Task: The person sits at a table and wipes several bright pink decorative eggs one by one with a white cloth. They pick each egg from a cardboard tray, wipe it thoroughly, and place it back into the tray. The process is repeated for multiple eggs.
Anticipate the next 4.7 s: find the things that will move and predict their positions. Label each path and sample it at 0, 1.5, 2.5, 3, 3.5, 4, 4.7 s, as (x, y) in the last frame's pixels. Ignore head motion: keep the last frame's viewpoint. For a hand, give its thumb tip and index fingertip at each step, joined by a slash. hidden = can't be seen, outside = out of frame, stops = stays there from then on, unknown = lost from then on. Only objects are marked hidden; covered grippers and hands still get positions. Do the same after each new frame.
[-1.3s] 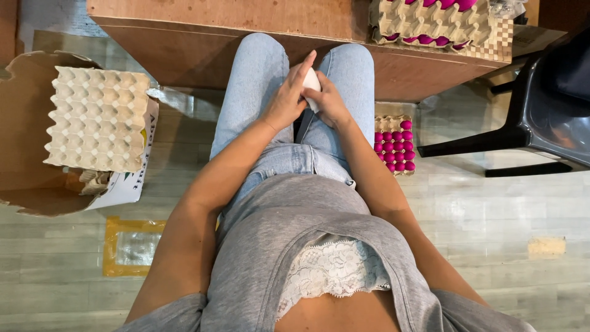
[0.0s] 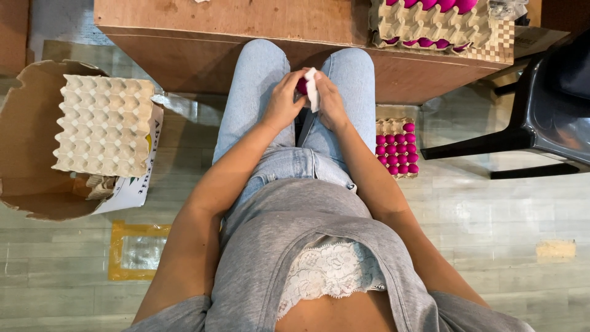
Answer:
left hand: (307, 95)/(308, 72) (307, 92)/(301, 73) (305, 102)/(310, 75) (309, 102)/(314, 68) (313, 104)/(312, 72) (308, 98)/(310, 72) (301, 103)/(319, 73)
right hand: (318, 73)/(306, 70) (308, 74)/(304, 68) (293, 94)/(298, 83) (311, 74)/(306, 83) (325, 69)/(314, 77) (311, 69)/(304, 73) (298, 85)/(306, 80)

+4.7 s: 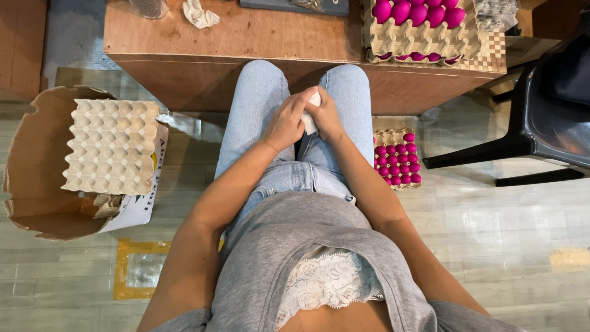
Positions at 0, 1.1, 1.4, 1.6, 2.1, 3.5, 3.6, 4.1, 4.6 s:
bright pink egg: hidden (303, 106) (304, 106) (304, 106) (304, 107) (298, 102) (291, 100) (297, 99) (293, 104)
left hand: (300, 117)/(316, 88) (306, 115)/(310, 87) (304, 117)/(309, 88) (304, 117)/(307, 86) (308, 117)/(309, 83) (305, 109)/(296, 91) (300, 107)/(293, 92) (303, 107)/(296, 88) (295, 113)/(298, 93)
right hand: (297, 100)/(304, 95) (316, 84)/(308, 95) (309, 86)/(304, 95) (312, 84)/(302, 95) (316, 82)/(301, 98) (308, 88)/(299, 92) (294, 95)/(293, 90) (313, 80)/(299, 96) (291, 95)/(292, 94)

